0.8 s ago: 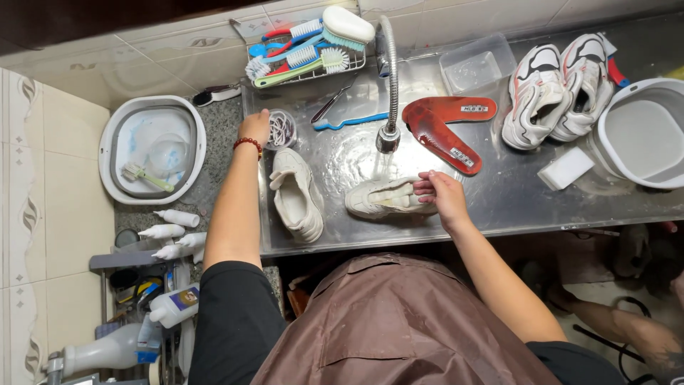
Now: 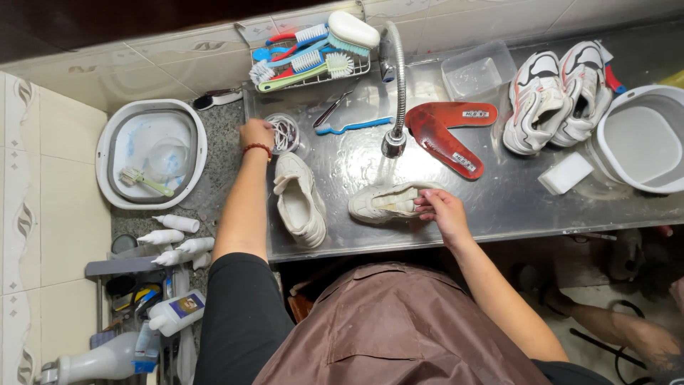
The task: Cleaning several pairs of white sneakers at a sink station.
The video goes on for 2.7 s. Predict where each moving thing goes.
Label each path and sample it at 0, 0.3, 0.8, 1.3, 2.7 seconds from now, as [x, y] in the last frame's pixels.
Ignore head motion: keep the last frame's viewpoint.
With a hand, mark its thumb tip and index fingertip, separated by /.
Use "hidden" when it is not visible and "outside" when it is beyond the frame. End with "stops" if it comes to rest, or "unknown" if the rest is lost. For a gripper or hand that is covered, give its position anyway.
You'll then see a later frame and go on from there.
white shoelaces: [283, 133] [281, 126] [281, 125] [282, 127] [291, 144]
dirty off-white sneaker: [392, 204] [393, 202] [393, 204] [393, 206] [407, 209]
flexible metal faucet: [401, 110] [401, 110] [401, 110] [401, 110] [391, 123]
left hand: [273, 127]/[270, 123] [284, 138]/[290, 133] [288, 140]/[291, 137] [285, 143]/[286, 140] [368, 196]/[360, 197]
right hand: [429, 192]/[420, 193] [428, 193]/[418, 194] [429, 192]/[419, 193] [428, 194]/[418, 195] [378, 176]/[379, 151]

